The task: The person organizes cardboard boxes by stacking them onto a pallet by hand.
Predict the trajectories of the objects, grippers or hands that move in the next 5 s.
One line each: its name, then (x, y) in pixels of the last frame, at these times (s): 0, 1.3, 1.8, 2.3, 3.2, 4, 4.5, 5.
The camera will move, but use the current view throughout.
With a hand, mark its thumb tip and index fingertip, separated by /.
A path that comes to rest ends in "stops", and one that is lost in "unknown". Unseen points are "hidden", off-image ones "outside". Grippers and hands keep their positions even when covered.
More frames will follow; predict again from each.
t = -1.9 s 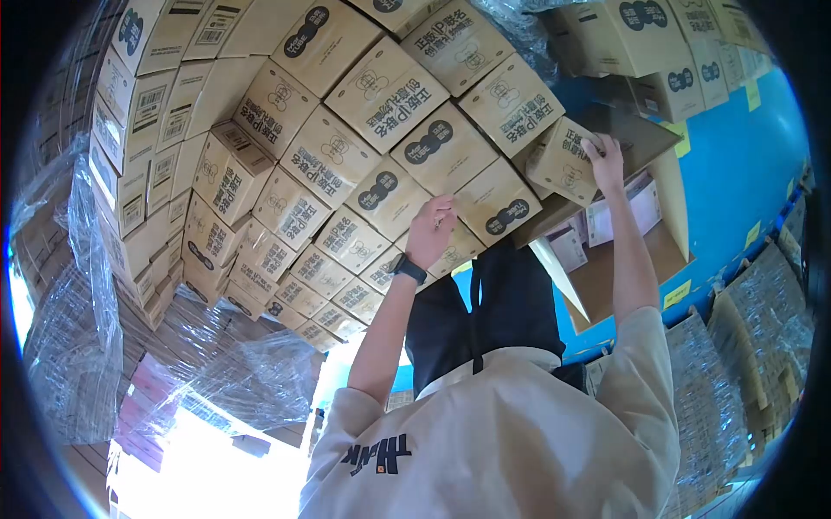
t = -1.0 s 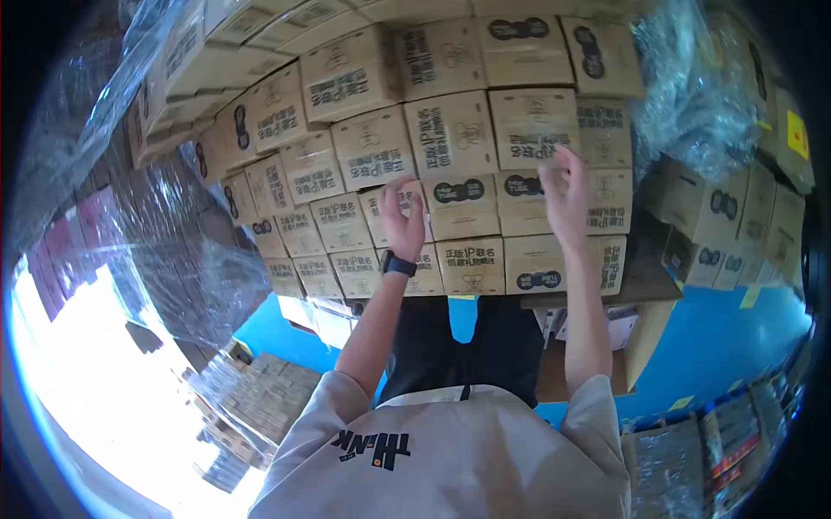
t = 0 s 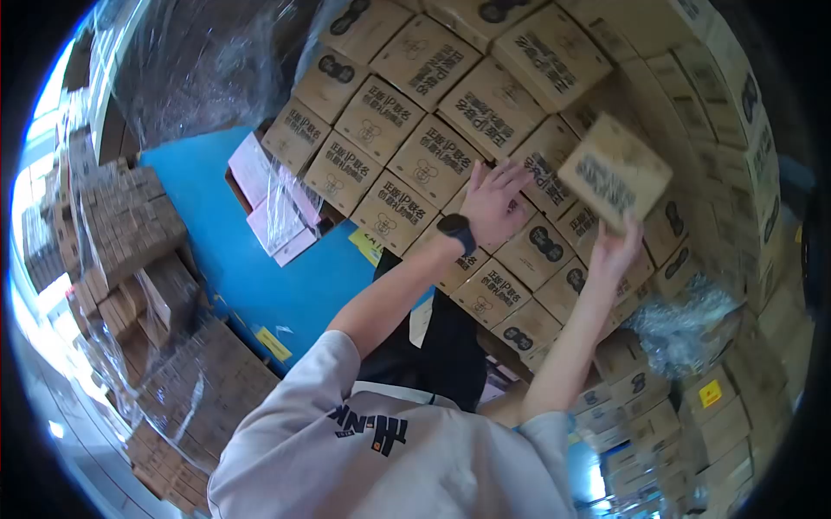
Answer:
brown printed cardboard box: (614, 171) (297, 141) (283, 131) stops
brown printed cardboard box: (552, 56) (552, 56) (550, 58) (505, 93) (321, 175) (303, 159) (318, 160) (318, 160)
left hand: (518, 211)/(527, 171) (262, 146)/(277, 149) (274, 164)/(273, 158) (323, 124)/(325, 107) (289, 184)/(316, 174) (256, 125)/(266, 127) (233, 131)/(243, 127) outside
right hand: (631, 215)/(637, 202) (320, 117)/(339, 90) (570, 79)/(577, 89) (531, 149)/(580, 126) (345, 173)/(366, 158) (321, 167)/(346, 137) (352, 113)/(376, 95) unknown

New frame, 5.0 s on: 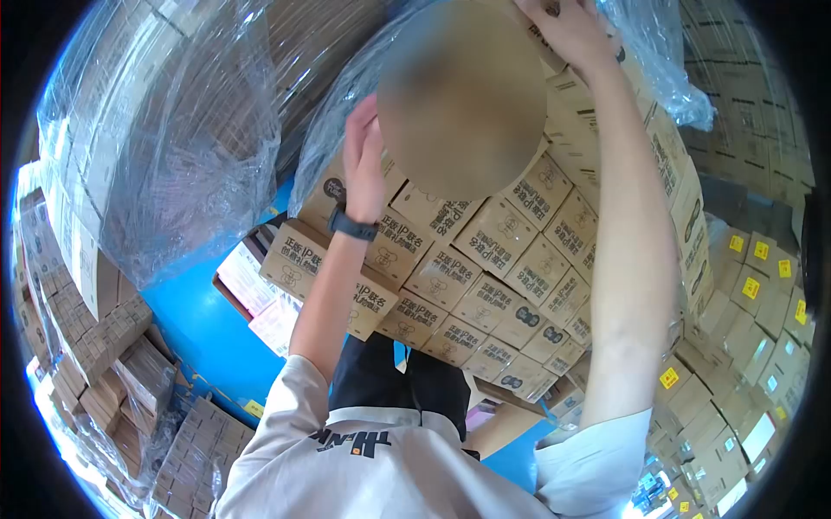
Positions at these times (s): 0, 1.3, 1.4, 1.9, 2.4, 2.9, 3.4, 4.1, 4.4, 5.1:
brown printed cardboard box: (552, 29) (423, 320) (412, 325) (408, 327) (409, 327) (423, 332) stops
brown printed cardboard box: (592, 95) (592, 95) (592, 95) (592, 95) (592, 95) (581, 79) (521, 155) (477, 355) (468, 352) (483, 358)
left hand: (376, 120)/(372, 97) (418, 349)/(414, 340) (407, 347)/(403, 340) (398, 340)/(394, 330) (394, 342)/(397, 339) (411, 331)/(415, 315) (490, 187)/(475, 161) (462, 358)/(457, 343) (462, 374)/(468, 355) (547, 340)/(555, 319)
right hand: (518, 3)/outside (432, 316)/(442, 296) (419, 320)/(428, 298) (422, 322)/(431, 295) (464, 303)/(474, 279) (615, 62)/(638, 56) (541, 205)/(571, 186) (492, 368)/(500, 349) (475, 366)/(486, 350) (645, 336)/(655, 324)

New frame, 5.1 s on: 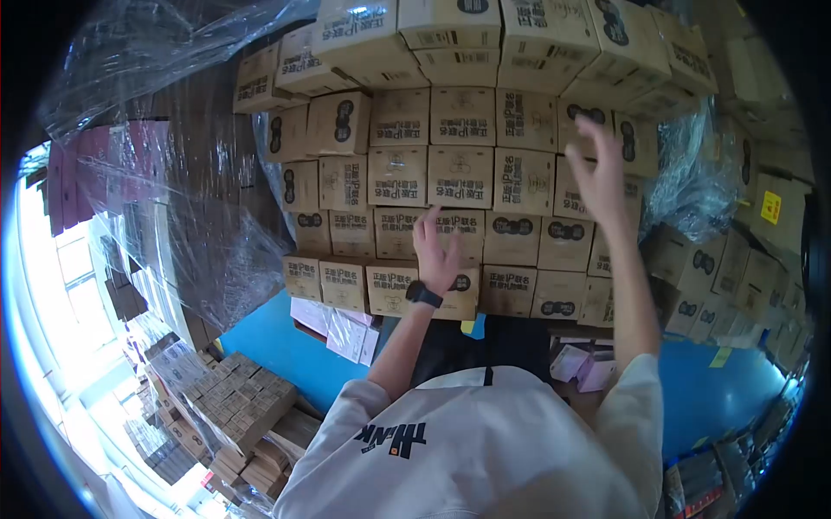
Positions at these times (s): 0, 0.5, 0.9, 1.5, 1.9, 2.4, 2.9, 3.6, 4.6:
brown printed cardboard box: (545, 36) (540, 37) (508, 145) (546, 186) (524, 300) (511, 291) stops
brown printed cardboard box: (623, 49) (623, 49) (623, 49) (623, 49) (623, 49) (623, 49) (623, 49) (574, 201) (573, 295)
left hand: (455, 232)/(439, 206) (492, 174)/(488, 160) (497, 162)/(501, 153) (493, 205)/(472, 180) (513, 299)/(503, 266) (512, 308)/(518, 278) (560, 210)/(557, 174) (537, 217)/(522, 186) (557, 283)/(565, 266)
right hand: (571, 144)/(580, 119) (546, 17)/outside (528, 194)/(555, 153) (552, 212)/(581, 192) (537, 323)/(549, 307) (529, 305)/(542, 291) (695, 97)/(699, 92) (588, 244)/(609, 214) (574, 311)/(586, 311)

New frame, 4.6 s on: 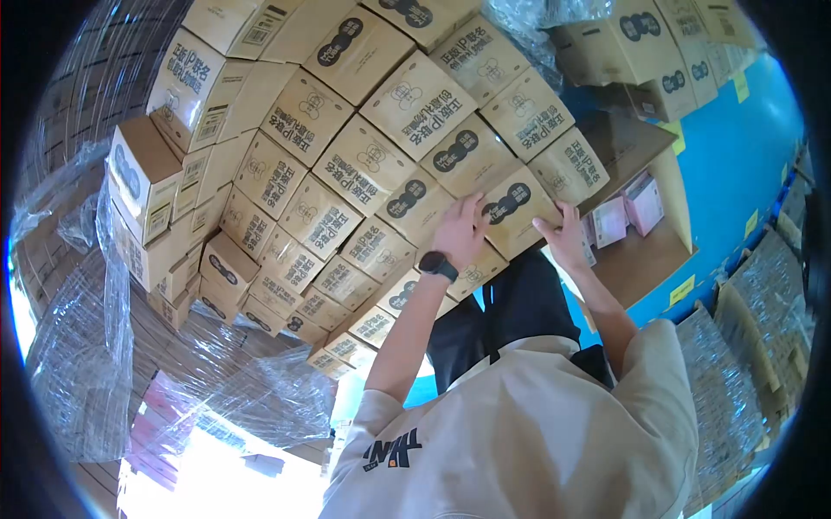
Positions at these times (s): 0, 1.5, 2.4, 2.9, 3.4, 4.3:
brown printed cardboard box: hidden (505, 125) (585, 179) (572, 176) stops
brown printed cardboard box: (145, 175) (145, 175) (145, 175) (145, 175) (145, 175) (317, 338)
left hand: (486, 219)/(479, 193) (482, 155)/(430, 127) (562, 191)/(558, 157) (503, 187)/(494, 154) (337, 222)/(310, 211) (295, 340)/(293, 316)
right hand: (536, 221)/(554, 203) (536, 177)/(547, 146) (585, 219)/(587, 205) (586, 142)/(613, 107) (148, 204)/(176, 143) (354, 304)/(341, 270)

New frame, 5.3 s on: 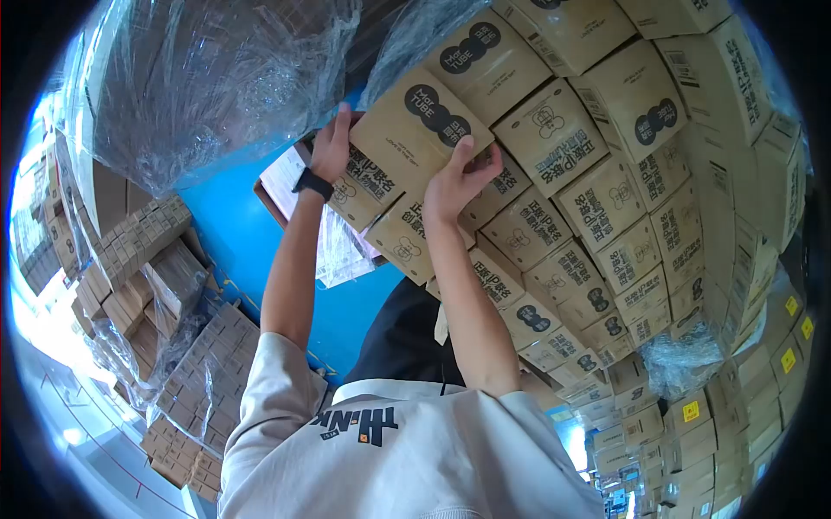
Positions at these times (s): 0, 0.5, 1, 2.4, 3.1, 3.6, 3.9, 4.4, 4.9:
brown printed cardboard box: hidden hidden hidden hidden (779, 185) (746, 223) (576, 285) (495, 213) (493, 198)
left hand: (341, 106)/(361, 111) (343, 112)/(345, 119) (347, 117)/(347, 125) (351, 112)/(348, 119) (562, 220)/(565, 205) (600, 233)/(604, 213) (576, 242)/(571, 213) (451, 215)/(441, 203) (446, 195)/(441, 160)
right hand: (468, 139)/(488, 142) (454, 123)/(479, 128) (454, 127)/(481, 131) (422, 233)/(446, 202) (797, 227)/(770, 228) (738, 282)/(736, 265) (611, 313)/(611, 283) (537, 240)/(549, 219) (518, 223)/(538, 217)

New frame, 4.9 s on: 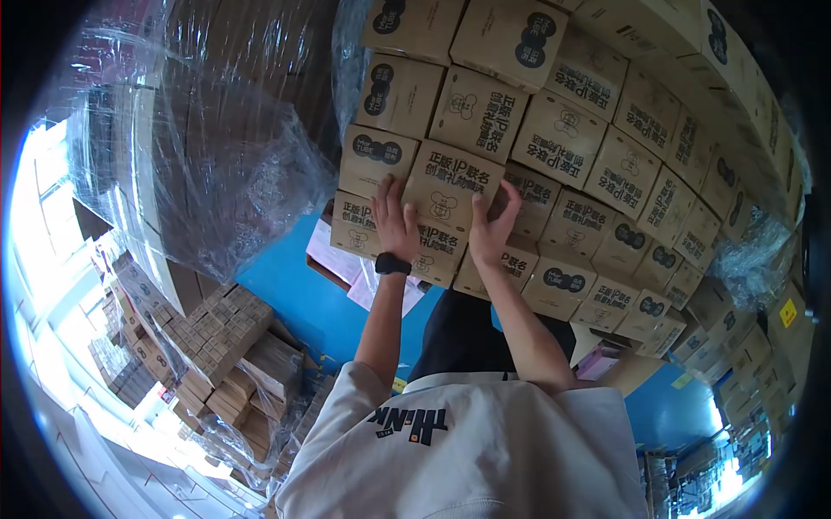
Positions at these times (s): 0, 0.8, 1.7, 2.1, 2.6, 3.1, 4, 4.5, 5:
brown printed cardboard box: hidden hidden (594, 165) (546, 221) (534, 209) stops
brown printed cardboard box: hidden hidden hidden hidden hidden hidden (476, 164) (616, 265) (597, 231)
left hand: (412, 203)/(398, 180) (428, 201)/(403, 175) (513, 179)/(503, 145) (521, 225)/(511, 190) (507, 208)/(493, 175) (490, 185)/(470, 153) (423, 172)/(414, 152) (602, 244)/(604, 214) (586, 244)/(581, 213)
right hand: (477, 197)/(498, 184) (533, 171)/(550, 157) (633, 192)/(631, 166) (565, 215)/(573, 206) (555, 205)/(570, 200) (569, 206)/(588, 197) (530, 189)/(526, 173) (634, 279)/(642, 253) (607, 244)/(617, 238)

